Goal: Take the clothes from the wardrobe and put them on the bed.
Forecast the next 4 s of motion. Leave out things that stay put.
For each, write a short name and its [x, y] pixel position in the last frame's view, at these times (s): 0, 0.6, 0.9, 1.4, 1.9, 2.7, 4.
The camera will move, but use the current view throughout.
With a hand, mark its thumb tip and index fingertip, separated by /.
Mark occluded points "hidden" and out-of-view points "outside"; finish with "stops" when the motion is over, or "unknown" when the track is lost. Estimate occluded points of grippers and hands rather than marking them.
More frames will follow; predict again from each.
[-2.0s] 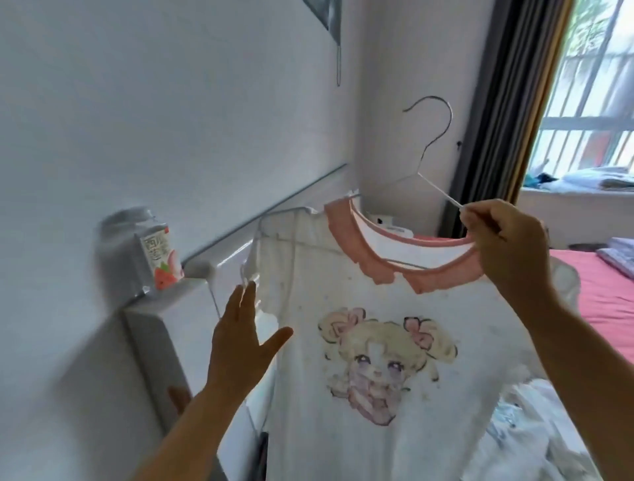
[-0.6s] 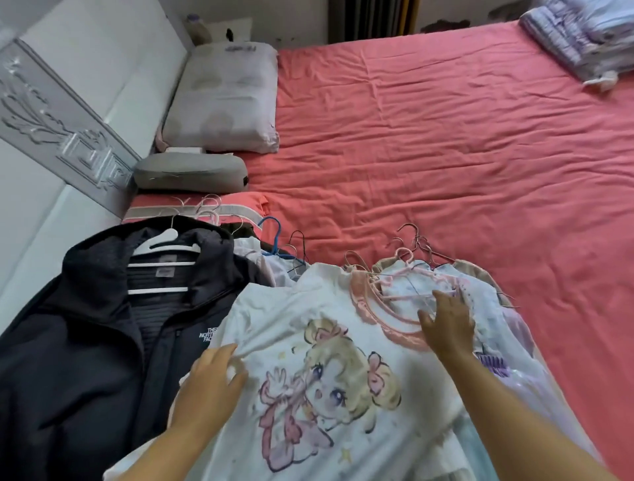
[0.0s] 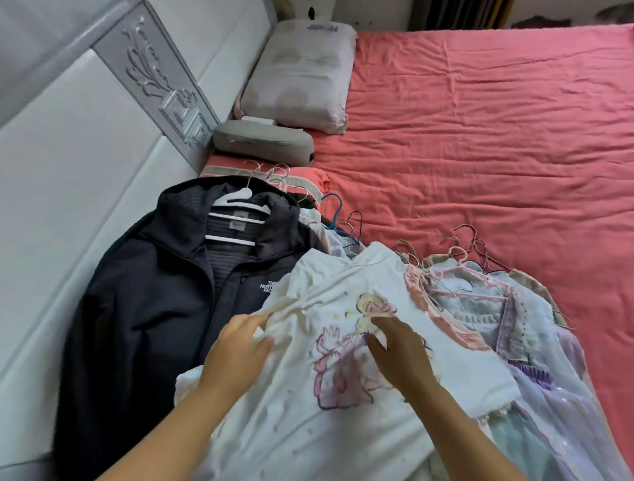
white cartoon-print shirt with pink collar on hanger: [342, 372] [249, 379] stops
left hand: [268, 335]/[268, 317] outside outside unknown
right hand: [366, 331]/[370, 314] outside unknown

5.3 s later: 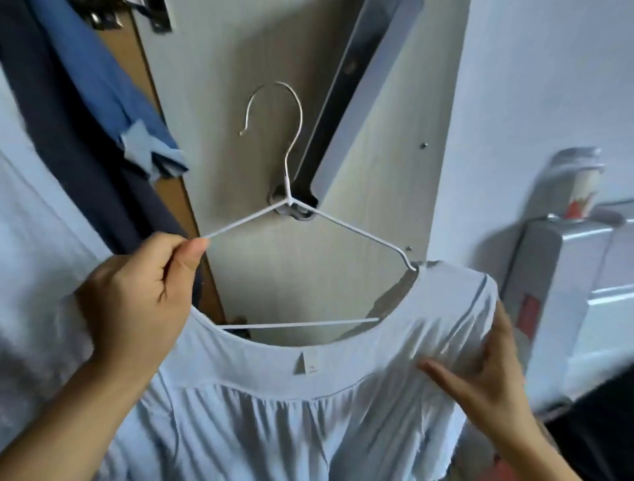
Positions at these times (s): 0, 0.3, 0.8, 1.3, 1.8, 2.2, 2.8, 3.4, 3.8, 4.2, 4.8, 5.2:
white short-sleeved dress on wire hanger: [307, 412] [463, 435] outside outside hidden outside outside outside stops
left hand: [195, 234]/[186, 254] [399, 248]/[373, 262] outside/[600, 203] outside unknown
right hand: [416, 372]/[472, 286] [552, 447]/[626, 391] outside unknown

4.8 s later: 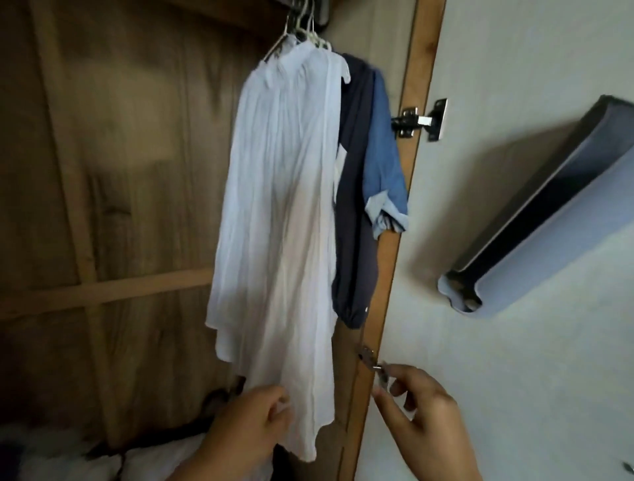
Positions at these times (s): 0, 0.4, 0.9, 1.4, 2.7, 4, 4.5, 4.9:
white elastic-waist skirt on wire hanger: [282, 228] [282, 228] [282, 228] [290, 120] [317, 269] hidden hidden hidden
left hand: [295, 412]/[287, 417] [282, 225]/[280, 225] [280, 133]/[280, 134] [273, 122]/[277, 117] [325, 158]/[325, 171] unknown
right hand: [370, 393]/[378, 380] [322, 196]/[329, 180] [302, 69]/[314, 36] [314, 59]/[323, 51] [369, 232]/[388, 235] unknown

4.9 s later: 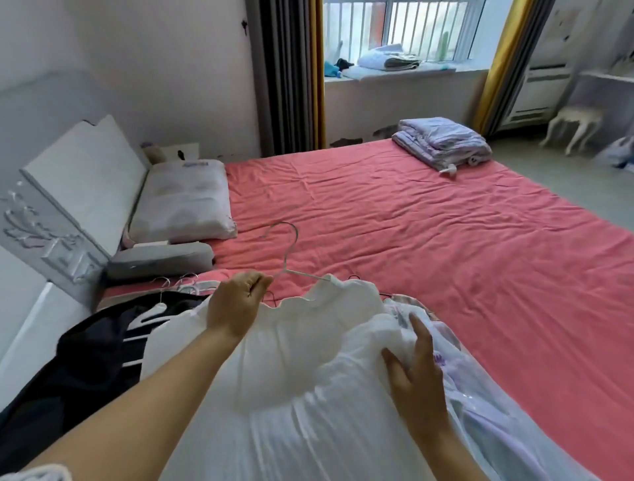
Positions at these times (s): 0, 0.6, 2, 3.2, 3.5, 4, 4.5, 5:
left hand: [272, 274]/[266, 287] [267, 348]/[254, 337] unknown
right hand: [386, 350]/[406, 312] [321, 414]/[328, 385] unknown

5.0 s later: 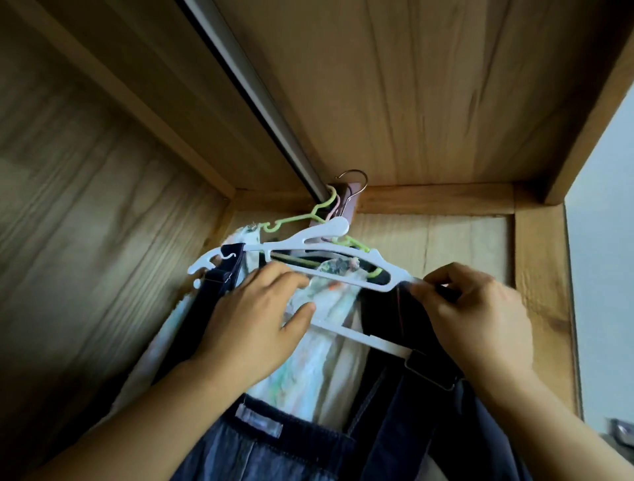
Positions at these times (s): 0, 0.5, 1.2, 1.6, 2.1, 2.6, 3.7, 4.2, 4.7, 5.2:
dark denim overalls on white hanger: [287, 446] outside hidden hidden hidden hidden hidden hidden hidden hidden
left hand: [315, 301]/[308, 287] outside/[312, 445] unknown
right hand: [409, 279]/[421, 283] outside unknown

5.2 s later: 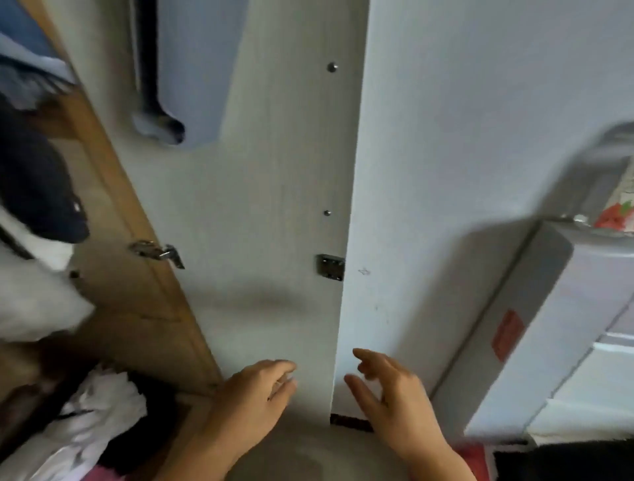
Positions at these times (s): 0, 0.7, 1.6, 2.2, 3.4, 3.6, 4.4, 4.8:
pastel floral dress on green hanger: [35, 298] [35, 298] outside outside outside outside [151, 329] [414, 431]
left hand: [298, 376]/[300, 361] outside outside outside outside outside [24, 103]/[41, 162] [454, 172]/[399, 209]
right hand: [342, 378]/[345, 352] outside outside outside outside outside [202, 345]/[289, 281] outside/[524, 479]

